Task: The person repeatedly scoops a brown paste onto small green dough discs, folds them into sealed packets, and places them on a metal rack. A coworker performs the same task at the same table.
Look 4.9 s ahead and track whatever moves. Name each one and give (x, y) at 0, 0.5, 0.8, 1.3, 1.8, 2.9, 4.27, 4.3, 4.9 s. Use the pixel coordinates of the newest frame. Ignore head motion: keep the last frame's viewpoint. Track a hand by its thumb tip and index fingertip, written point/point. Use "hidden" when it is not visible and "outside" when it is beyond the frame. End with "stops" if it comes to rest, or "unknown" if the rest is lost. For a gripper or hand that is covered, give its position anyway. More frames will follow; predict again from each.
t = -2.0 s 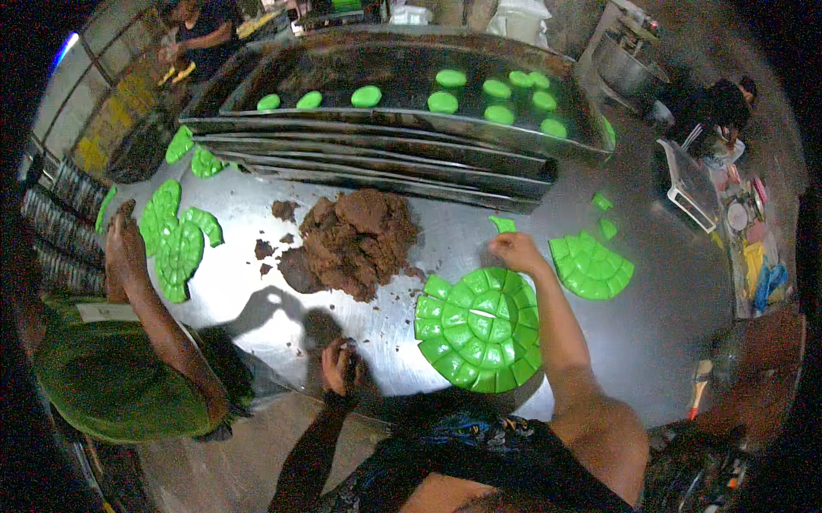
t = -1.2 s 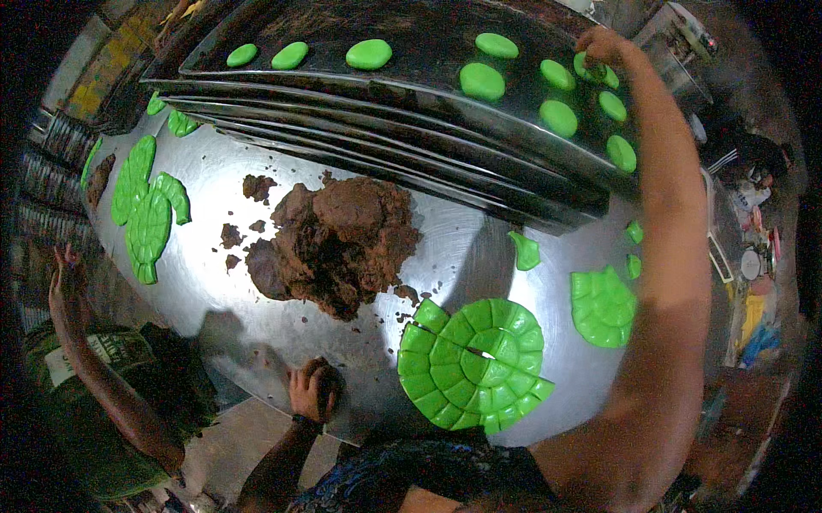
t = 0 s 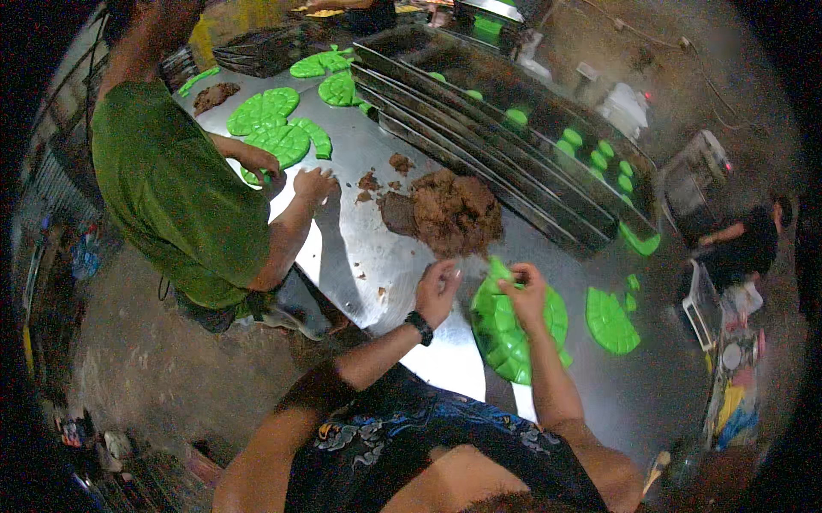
green dough piece: (500, 271) (421, 324) (424, 339) (419, 299) (443, 276) (439, 349) hidden hidden (564, 114)
left hand: (451, 273)/(448, 268) (406, 315)/(408, 307) (420, 345)/(419, 334) (424, 292)/(425, 292) (437, 258)/(452, 263) (448, 342)/(455, 336) (364, 301)/(358, 306) (368, 299)/(360, 305) (383, 311)/(383, 297)
right hand: (501, 283)/(513, 270) (426, 343)/(430, 327) (468, 283)/(467, 276) (476, 252)/(477, 248) (480, 256)/(471, 245) (446, 350)/(447, 342) (405, 328)/(422, 303) (407, 333)/(421, 313) (568, 131)/(570, 116)

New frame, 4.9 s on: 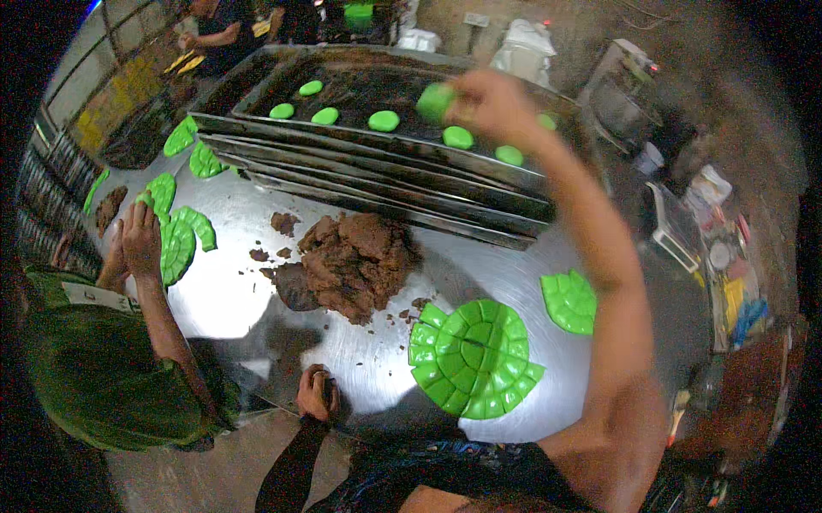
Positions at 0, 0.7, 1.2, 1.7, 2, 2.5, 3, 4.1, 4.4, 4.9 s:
green dough piece: (433, 315) (433, 315) (415, 310) (368, 397) (374, 405) (354, 353) (379, 375) (395, 425) (397, 415) (394, 415)
left hand: (329, 386)/(322, 374) (328, 385)/(320, 372) (334, 359)/(333, 355) (353, 394)/(351, 385) (374, 411)/(365, 407) (339, 347)/(353, 339) (375, 362)/(375, 354) (392, 425)/(389, 423) (393, 425)/(389, 415) (375, 422)/(373, 413)
right hand: (451, 121)/(448, 98) (432, 256)/(437, 251) (418, 311)/(417, 293) (383, 420)/(377, 405) (398, 307)/(395, 297) (408, 284)/(405, 279) (387, 368)/(386, 361) (403, 431)/(396, 420) (404, 419)/(401, 409) (346, 395)/(341, 370)

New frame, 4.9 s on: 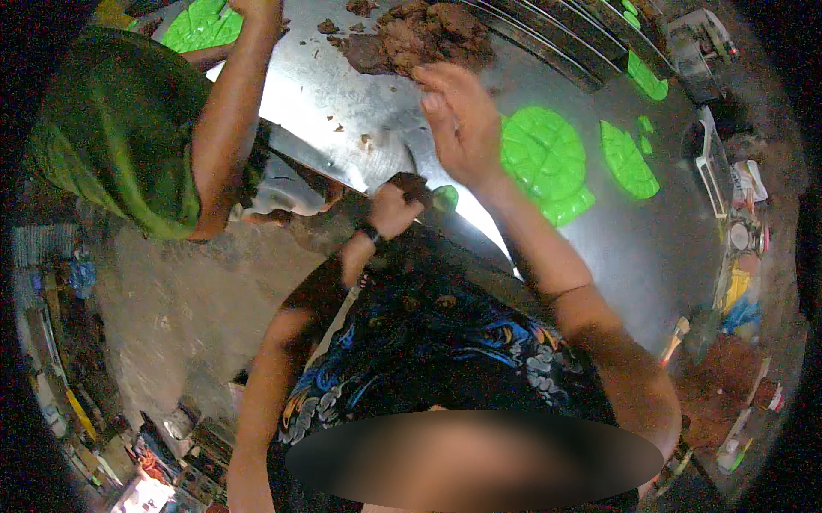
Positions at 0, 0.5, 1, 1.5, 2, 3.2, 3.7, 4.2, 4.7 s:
green dough piece: (490, 116) (490, 116) (490, 116) (490, 116) (485, 110) (424, 125) (455, 148) (421, 163) (458, 193)
left hand: (421, 202)/(421, 193) (380, 157)/(378, 156) (379, 182)/(372, 166) (376, 164)/(371, 158) (415, 134)/(411, 132) (413, 115)/(416, 109) (454, 130)/(455, 126) (408, 130)/(440, 148) (451, 201)/(452, 187)
right hand: (422, 125)/(422, 100) (442, 215)/(437, 200) outside (511, 72)/(511, 72) (482, 121)/(489, 106) (463, 85)/(463, 85) (469, 151)/(460, 128) (425, 176)/(428, 155) (464, 197)/(467, 190)

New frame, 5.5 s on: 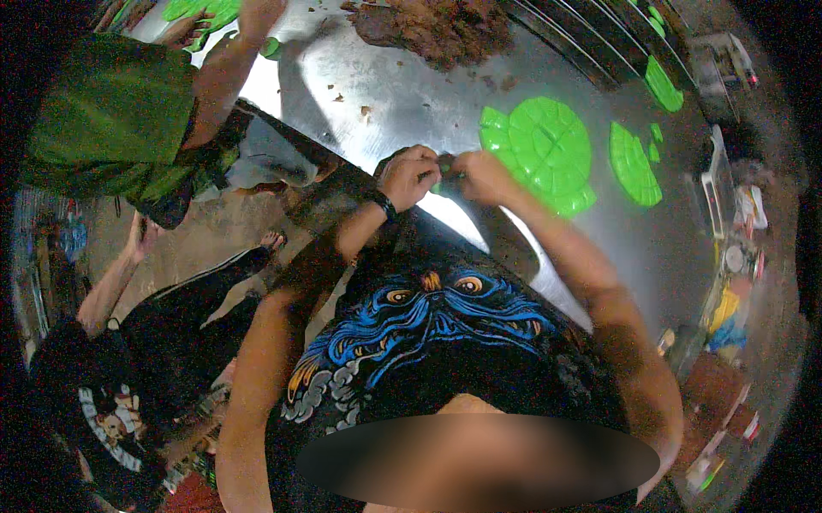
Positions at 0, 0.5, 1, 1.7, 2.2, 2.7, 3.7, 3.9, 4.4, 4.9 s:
green dough piece: (437, 186) (495, 43) outside hidden hidden hidden hidden hidden hidden hidden
green dough piece: (492, 118) (492, 118) (492, 118) (492, 118) (486, 124) (440, 177) (442, 109) (448, 140) (407, 134) (444, 197)
left hand: (432, 179)/(430, 172) (353, 128)/(357, 127) (378, 131)/(374, 118) (374, 137)/(372, 127) (401, 117)/(397, 110) (428, 160)/(420, 143) (425, 89)/(440, 93) (439, 112)/(458, 117) (387, 111)/(413, 118) (454, 204)/(454, 186)
right hand: (444, 179)/(449, 174) (394, 165)/(407, 135) outside outside (475, 131)/(486, 113) (443, 198)/(444, 184) (489, 78)/(483, 72) (464, 139)/(454, 129) (410, 150)/(415, 142) (455, 195)/(456, 188)

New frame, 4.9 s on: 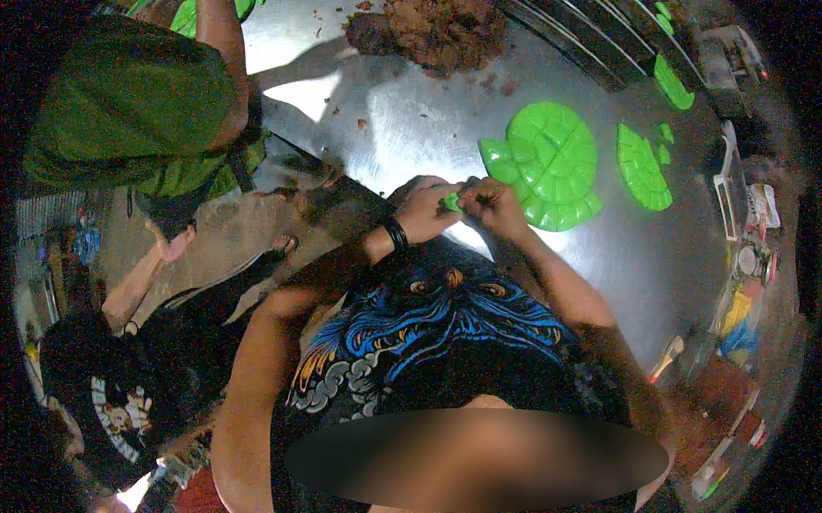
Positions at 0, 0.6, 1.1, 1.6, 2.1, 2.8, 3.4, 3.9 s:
green dough piece: (451, 203) (452, 195) (445, 196) (447, 207) (591, 98) stops
green dough piece: (492, 151) (492, 151) (492, 151) (492, 151) (461, 127) (426, 166) (399, 115) (451, 136)
left hand: (461, 209)/(462, 190) (446, 205)/(444, 187) (394, 188)/(392, 187) (442, 129)/(442, 125) (450, 133)/(442, 123) (423, 181)/(416, 162) (384, 105)/(403, 102) (452, 129)/(450, 116)
right hand: (463, 200)/(464, 193) (460, 204)/(457, 185) (420, 125)/(426, 97) (456, 207)/(451, 187) (575, 131)/(576, 122) (447, 178)/(445, 161) (478, 76)/(479, 74) (469, 146)/(463, 121)

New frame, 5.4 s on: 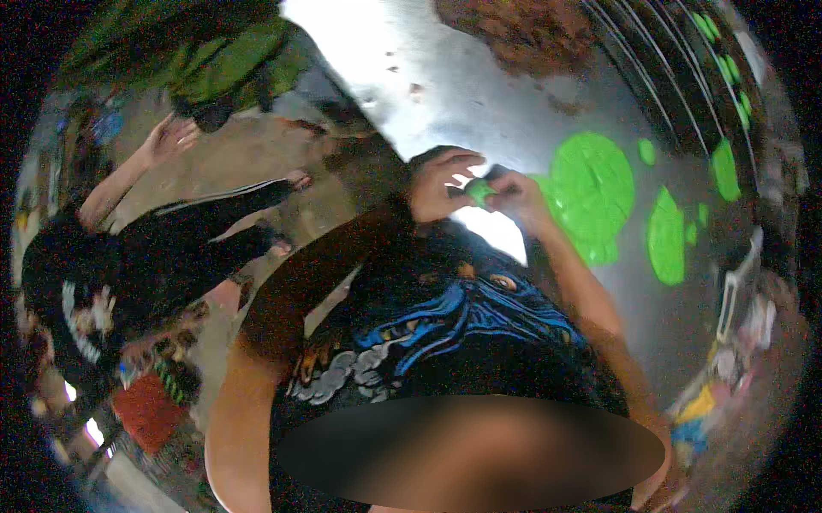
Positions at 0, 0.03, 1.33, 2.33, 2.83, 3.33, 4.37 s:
green dough piece: (478, 191) (478, 191) (709, 173) (658, 172) stops
green dough piece: (541, 185) (541, 185) (521, 203) (474, 173) (445, 134) (486, 142) (485, 223)
left hand: (470, 197)/(479, 172) (471, 198)/(479, 177) (507, 203)/(507, 188) (464, 177)/(463, 160) (416, 110)/(445, 120) (484, 137)/(482, 126) (493, 223)/(498, 213)
right hand: (486, 205)/(491, 192) (486, 204)/(492, 192) (693, 191)/(699, 187) (481, 181)/(488, 176) (528, 84)/(529, 82) (510, 154)/(505, 126) (492, 229)/(496, 221)

